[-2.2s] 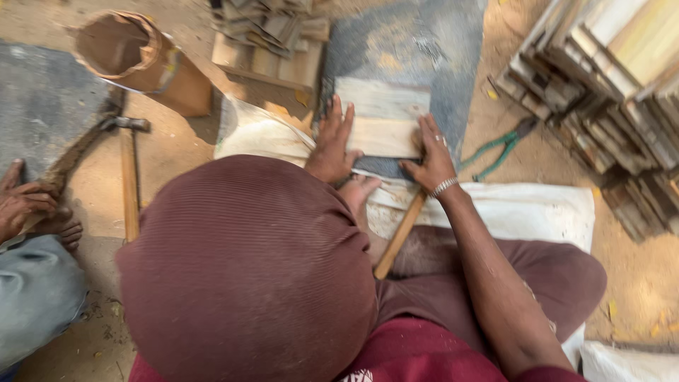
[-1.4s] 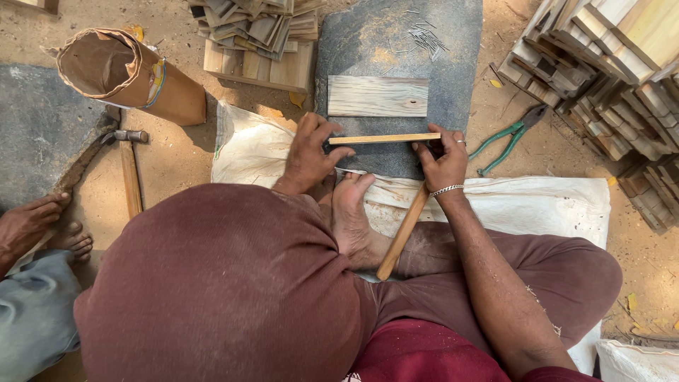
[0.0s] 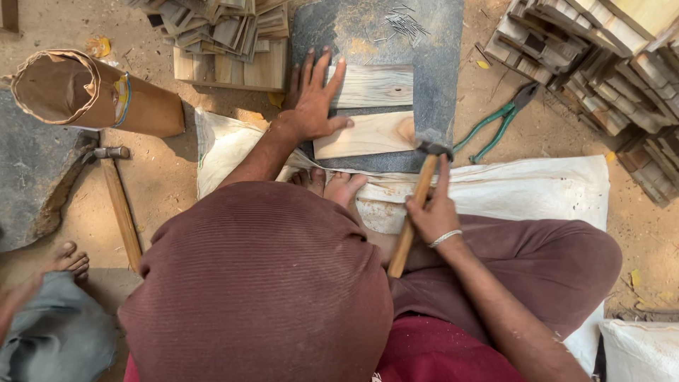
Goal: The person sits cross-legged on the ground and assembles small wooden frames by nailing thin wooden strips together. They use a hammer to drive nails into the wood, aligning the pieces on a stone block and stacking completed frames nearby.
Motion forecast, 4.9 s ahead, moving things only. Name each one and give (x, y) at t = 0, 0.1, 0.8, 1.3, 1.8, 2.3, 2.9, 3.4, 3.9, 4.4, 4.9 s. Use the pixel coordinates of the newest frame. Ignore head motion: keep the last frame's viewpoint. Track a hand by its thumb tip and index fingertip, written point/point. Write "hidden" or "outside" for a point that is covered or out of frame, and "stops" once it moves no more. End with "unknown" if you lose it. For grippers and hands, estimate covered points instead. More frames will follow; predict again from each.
claw hammer with wooden handle: (420, 196) (435, 198) (448, 144) (415, 140) (418, 138) (419, 142) (418, 144) (396, 140) (434, 136) (412, 141) (492, 149)
grey-blue wooden plank: (370, 86) (371, 90) (372, 112) (359, 114) (359, 114) (371, 117) (373, 115) (363, 116) (372, 111) (364, 111) (365, 115)
left hand: (350, 125)/(342, 65) (350, 131)/(347, 72) (341, 107)/(340, 110) (361, 47)/(359, 44) (361, 48)/(361, 47) (364, 106)/(361, 105) (364, 107)/(362, 110) (365, 111)/(363, 109) (366, 112)/(363, 112) (361, 113)/(359, 93) (362, 118)/(356, 102)
right hand: (408, 200)/(447, 158) (425, 190)/(454, 156) (433, 167)/(461, 130) (410, 161)/(423, 123) (414, 159)/(431, 121) (414, 166)/(429, 127) (412, 168)/(426, 130) (405, 173)/(404, 129) (420, 158)/(443, 119) (413, 172)/(423, 128) (441, 175)/(484, 135)

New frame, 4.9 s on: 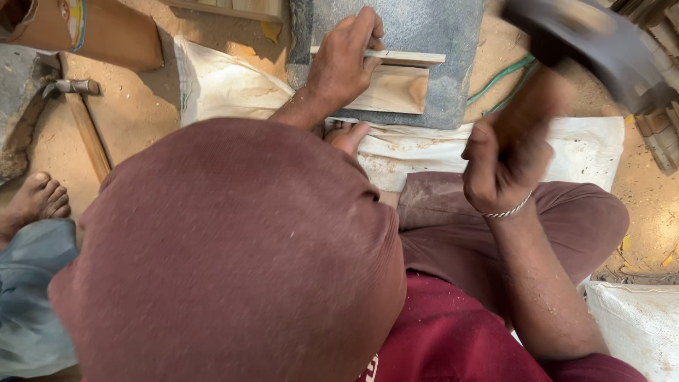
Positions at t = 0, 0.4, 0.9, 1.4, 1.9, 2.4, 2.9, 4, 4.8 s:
claw hammer with wooden handle: (536, 101) (468, 66) (423, 85) (409, 96) (457, 116) (432, 86) (418, 79) (457, 59) (417, 34)
grey-blue wooden plank: (380, 56) (383, 55) (382, 59) (381, 60) (378, 47) (376, 45) (376, 45) (376, 45) (366, 42)
pale wooden plank with orange knot: (382, 90) (382, 90) (382, 90) (382, 90) (382, 90) (371, 96) stops
left hand: (378, 59)/(374, 38) (379, 63)/(375, 41) (378, 57)/(378, 35) (376, 61)/(376, 40) (364, 66)/(374, 40) (343, 83)/(329, 41) (343, 83)/(326, 46) (365, 107)/(356, 55) (361, 111)/(371, 66)
right hand: (469, 129)/(531, 82) (451, 90)/(489, 25) (430, 121)/(439, 73) (421, 123)/(415, 93) (436, 121)/(443, 123) (412, 96)/(430, 79) (406, 107)/(420, 87) (439, 76)/(446, 66) (427, 60)/(430, 45)

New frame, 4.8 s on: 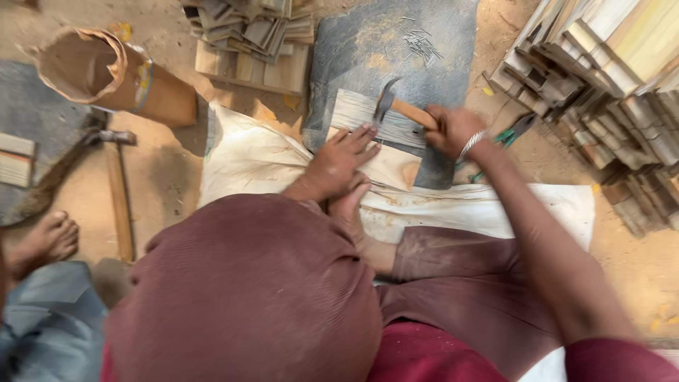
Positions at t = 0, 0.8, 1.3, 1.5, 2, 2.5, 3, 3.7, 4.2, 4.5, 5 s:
claw hammer with wooden handle: (421, 117) (490, 176) (582, 197) (628, 244) (635, 249) (466, 212) (427, 201) (462, 283) stops
grey-blue wooden plank: (377, 119) (406, 139) (408, 134) (408, 135) (411, 134) (380, 186) (390, 177) (411, 131) (408, 198) (405, 201) (392, 169)
pale wooden plank with orange knot: (380, 163) (400, 150) (398, 147) (398, 148) (400, 149) (394, 153) (405, 142) (457, 160) (455, 171) (446, 169) (436, 173)
left hand: (368, 175)/(380, 139) (354, 129)/(368, 122) (353, 125)/(365, 116) (352, 127)/(367, 118) (357, 130)/(376, 120) (354, 175)/(368, 143) (361, 172)/(374, 139) (386, 157)/(396, 159) (387, 164)/(409, 164) (386, 169)/(407, 166) (374, 180)/(386, 170)
right hand: (428, 136)/(431, 124) (458, 170)/(467, 166) (525, 201)/(527, 198) (479, 199)/(487, 193) (467, 202)/(481, 198) (451, 214)/(484, 179) (420, 213)/(439, 177) (441, 222)/(448, 197) (503, 197)/(465, 184) (493, 195)/(463, 186) (498, 200)/(461, 188)

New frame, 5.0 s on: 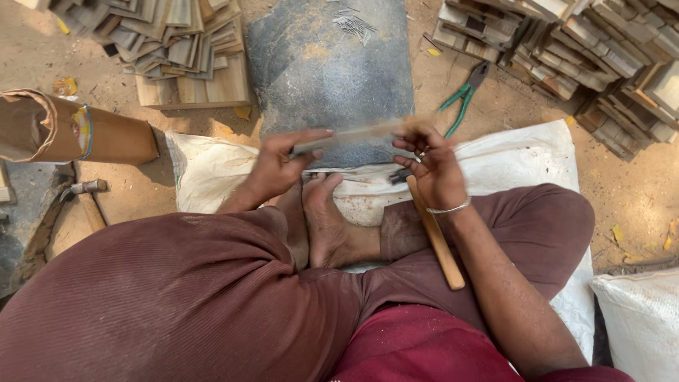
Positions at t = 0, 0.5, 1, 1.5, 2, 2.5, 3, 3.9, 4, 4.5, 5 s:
grey-blue wooden plank: (337, 139) (330, 112) (346, 127) (354, 137) (308, 140) (342, 129) (335, 128) (337, 133) (339, 138) (335, 137) (334, 139)
pale wooden plank with orange knot: (376, 131) (378, 126) (388, 155) (397, 166) (511, 160) (441, 102) (310, 88) (332, 85) (335, 89) (332, 93) (332, 93)
left hand: (322, 154)/(330, 141) (330, 139)/(327, 132) (334, 159)/(334, 150) (335, 167)/(338, 158) (287, 151)/(285, 139) (326, 134)/(320, 112) (308, 116)/(309, 89) (311, 135)/(296, 107) (309, 134)/(297, 108) (309, 134)/(287, 109) (309, 135)/(283, 101)
right hand: (442, 141)/(407, 140) (354, 167)/(352, 157) (357, 197)/(360, 182) (364, 210)/(362, 201) (487, 194)/(477, 187) (434, 138)/(432, 123) (374, 118)/(384, 99) (375, 117)/(387, 94) (370, 125)/(384, 97) (371, 129)/(381, 104) (372, 130)/(382, 113)

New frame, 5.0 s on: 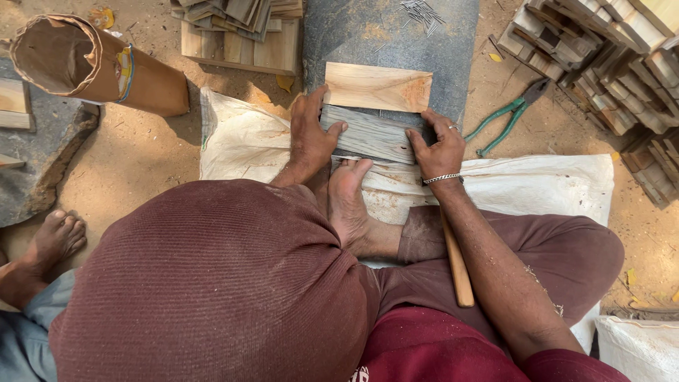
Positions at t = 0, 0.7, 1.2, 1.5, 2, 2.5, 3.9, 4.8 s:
claw hammer with wooden handle: (453, 244) (460, 234) (441, 39) (444, 57) (481, 142) (492, 163) (489, 168) (428, 246)
grey-blue wooden plank: (370, 135) (376, 137) (372, 140) (373, 141) (382, 127) (388, 125) (392, 121) (453, 133)
pale wooden plank with orange knot: (378, 87) (374, 85) (367, 89) (368, 91) (395, 93) (397, 112) (400, 109) (405, 113)
left hand: (345, 125)/(326, 85) (364, 157)/(371, 108) (358, 150)/(365, 107) (356, 156)/(364, 109) (351, 112)/(332, 57) (334, 113)/(352, 102) (333, 120)/(349, 101) (377, 168)/(390, 137)
right hand: (411, 132)/(426, 116) (446, 209)/(453, 174) (453, 39)/(462, 29) (456, 79)/(459, 63) (455, 131)/(463, 126) (470, 146)/(479, 136) (456, 185)/(475, 178) (423, 187)/(421, 171)

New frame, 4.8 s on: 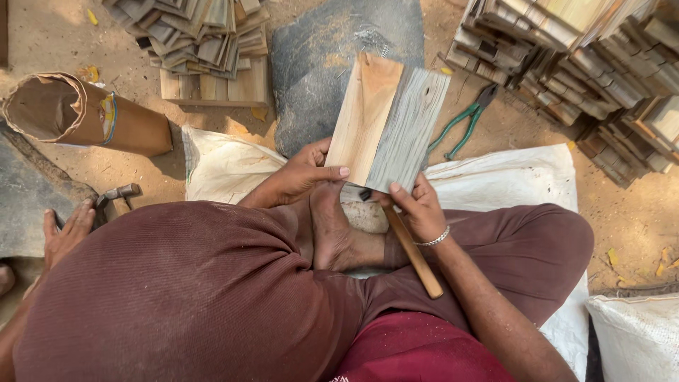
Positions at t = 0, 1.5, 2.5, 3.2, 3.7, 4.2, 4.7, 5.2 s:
claw hammer with wooden handle: (407, 242) (417, 227) hidden (540, 237) (458, 242) (446, 240) (537, 177) (392, 92)
grey-blue wooden plank: (408, 131) outside stops
pale wooden plank with orange knot: (363, 119) outside stops
light thin wooden boards: hidden hidden hidden outside outside outside (332, 75) (330, 73)
left hand: (346, 173)/(356, 144) (285, 145)/(288, 135) (261, 210)/(254, 190) outside outside outside (309, 108)/(299, 97) (299, 118)/(298, 107)
right hand: (394, 186)/(391, 173) (402, 220)/(410, 190) (379, 216)/(377, 172) (532, 220)/(549, 186) (443, 232)/(444, 195) (430, 228)/(432, 197) (517, 181)/(547, 130) (391, 119)/(387, 67)

